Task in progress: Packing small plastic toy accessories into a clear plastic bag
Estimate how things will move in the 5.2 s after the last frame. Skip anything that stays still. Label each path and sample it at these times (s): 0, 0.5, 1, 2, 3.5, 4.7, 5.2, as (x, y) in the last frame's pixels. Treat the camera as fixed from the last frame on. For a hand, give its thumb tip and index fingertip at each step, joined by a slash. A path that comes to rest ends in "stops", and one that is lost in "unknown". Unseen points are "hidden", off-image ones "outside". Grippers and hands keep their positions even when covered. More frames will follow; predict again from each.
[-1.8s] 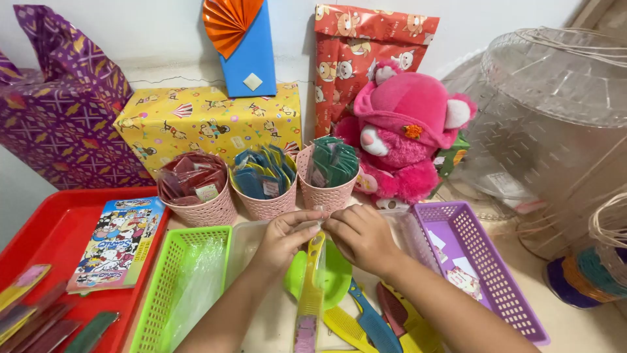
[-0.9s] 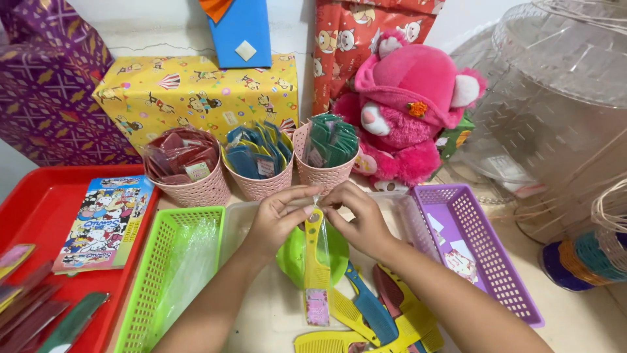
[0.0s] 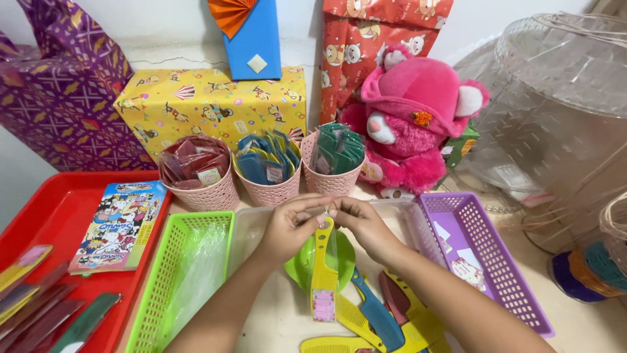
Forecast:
yellow comb in clear sleeve with pink sticker: (324, 268) (325, 268) (325, 267) (331, 261) (267, 168) (261, 175) (261, 175)
left hand: (328, 218)/(333, 198) (327, 218)/(332, 197) (327, 219)/(335, 202) (324, 210)/(324, 187) (273, 196)/(251, 173) (210, 243)/(205, 234) (190, 264)/(195, 257)
right hand: (329, 212)/(326, 216) (329, 208)/(329, 212) (332, 205)/(329, 213) (332, 208)/(320, 209) (278, 162)/(270, 154) (394, 252)/(391, 221) (406, 252)/(396, 225)

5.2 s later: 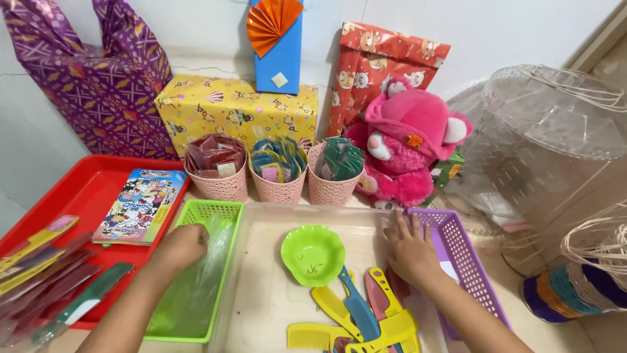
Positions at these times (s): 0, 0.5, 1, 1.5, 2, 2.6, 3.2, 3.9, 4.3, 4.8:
clear plastic sleeve bag: (216, 240) (279, 209) (321, 233) (326, 212) (326, 207) (331, 198) (326, 229) (326, 245) (323, 245) (313, 223)
left hand: (200, 245)/(205, 241) (252, 217)/(272, 214) (293, 243)/(292, 237) (296, 215)/(300, 199) (287, 204)/(278, 188) (292, 209)/(291, 181) (309, 221)/(315, 213) (321, 242)/(322, 239) (317, 235)/(320, 232) (312, 202)/(313, 212)
right hand: (392, 258)/(386, 234) (342, 248)/(340, 195) (345, 229)/(354, 232) (365, 209)/(363, 209) (369, 204)/(368, 204) (380, 201)/(385, 192) (346, 229)/(340, 222) (330, 250)/(333, 251) (332, 244)/(334, 245) (355, 305)/(368, 293)

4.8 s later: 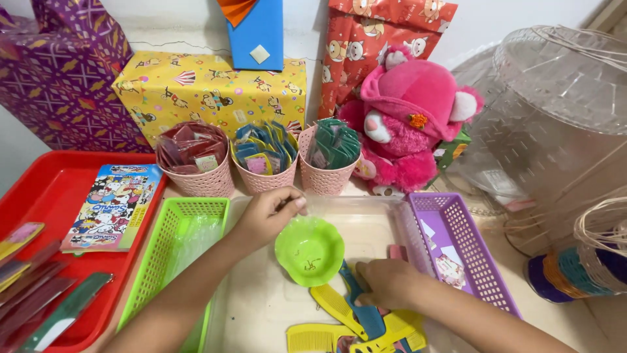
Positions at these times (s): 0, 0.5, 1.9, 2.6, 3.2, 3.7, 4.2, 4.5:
clear plastic sleeve bag: (306, 224) (306, 224) (295, 205) (296, 207) (304, 224) (303, 227) (298, 227) (294, 231)
blue plastic comb: (362, 304) (378, 274) (357, 172) (357, 183) (348, 193) (335, 197) (306, 219) (291, 233)
left hand: (303, 200)/(306, 210) (314, 198)/(308, 193) (297, 191)/(299, 191) (296, 190)/(299, 191) (313, 206)/(313, 200) (311, 219)/(312, 201) (316, 213)/(314, 195) (314, 209)/(315, 196)
right hand: (356, 305)/(370, 291) (381, 278)/(366, 255) (386, 164)/(387, 154) (389, 165)/(387, 161) (374, 171)/(373, 160) (367, 174)/(370, 160) (338, 195)/(336, 182) (329, 206)/(321, 196)

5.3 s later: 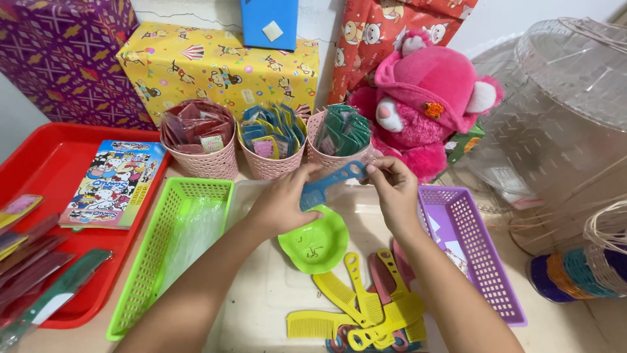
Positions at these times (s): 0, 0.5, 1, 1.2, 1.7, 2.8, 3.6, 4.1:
clear plastic sleeve bag: (330, 183) (326, 174) (330, 172) (332, 170) (328, 173) (328, 178) stops
blue plastic comb: (321, 183) (312, 174) (310, 178) (309, 176) (308, 178) (306, 184) (304, 184) (300, 183)
small pink sticker: hidden hidden hidden hidden hidden hidden (380, 154) (369, 167)
left hand: (319, 217)/(319, 166) (301, 184)/(319, 164) (307, 195)/(315, 164) (307, 196)/(313, 165) (305, 198)/(314, 166) (318, 195)/(320, 169) (316, 199)/(317, 168) (310, 196)/(313, 166)
right hand: (368, 168)/(370, 165) (358, 176)/(357, 169) (377, 162)/(379, 171) (406, 149)/(403, 158) (438, 210)/(429, 209) (429, 231)/(420, 210) (386, 160)/(383, 143) (372, 169)/(374, 152)

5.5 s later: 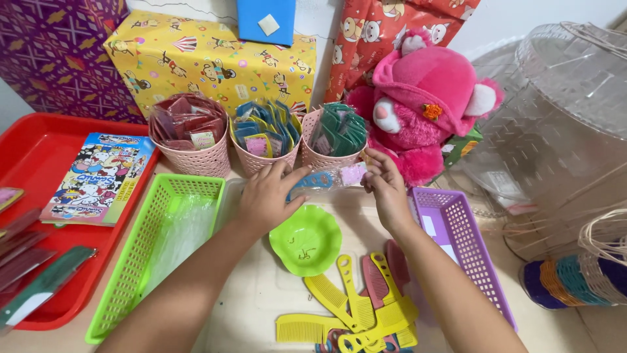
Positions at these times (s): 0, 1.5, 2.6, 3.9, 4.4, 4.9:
clear plastic sleeve bag: (318, 180) (316, 185) (313, 185) (308, 188) (314, 184) (325, 183)
blue plastic comb: (294, 184) (300, 188) (298, 186) (295, 189) (298, 187) (308, 190)
small pink sticker: (353, 175) (331, 182) (324, 185) (311, 188) (317, 184) (332, 185)
right hand: (369, 177)/(369, 150) (347, 186)/(355, 160) (344, 189)/(349, 164) (345, 191)/(344, 160) (353, 180)/(356, 158) (366, 172)/(379, 152)

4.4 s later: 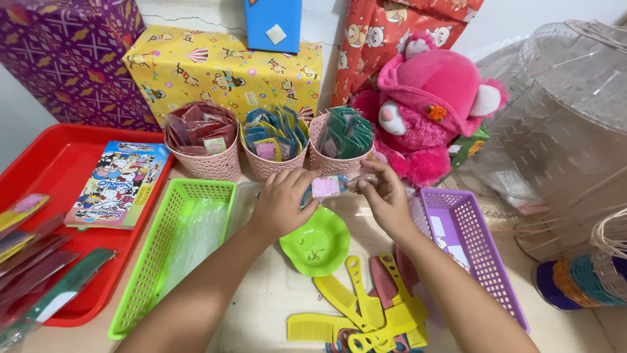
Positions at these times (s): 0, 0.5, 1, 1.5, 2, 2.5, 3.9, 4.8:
clear plastic sleeve bag: (322, 186) (332, 186) (333, 187) (340, 192) (343, 193) (346, 194) (346, 192) (357, 183)
blue plastic comb: (307, 190) (316, 193) (318, 195) (326, 199) (329, 199) (331, 198) (334, 196) (343, 189)
small pink sticker: (325, 186) (339, 187) (334, 187) (339, 193) (337, 195) (337, 196) (328, 199) (321, 199)
left hand: (318, 202)/(321, 173) (317, 210)/(319, 171) (316, 210)/(321, 176) (322, 218)/(327, 184) (322, 219)/(324, 187) (322, 218)/(324, 187) (325, 217)/(327, 184) (325, 221)/(326, 178)
right hand: (361, 182)/(363, 161) (373, 174)/(386, 154) (373, 175)/(418, 142) (351, 199)/(354, 175) (351, 192)/(350, 169) (351, 198)/(350, 177) (341, 200)/(349, 174) (359, 184)/(367, 157)

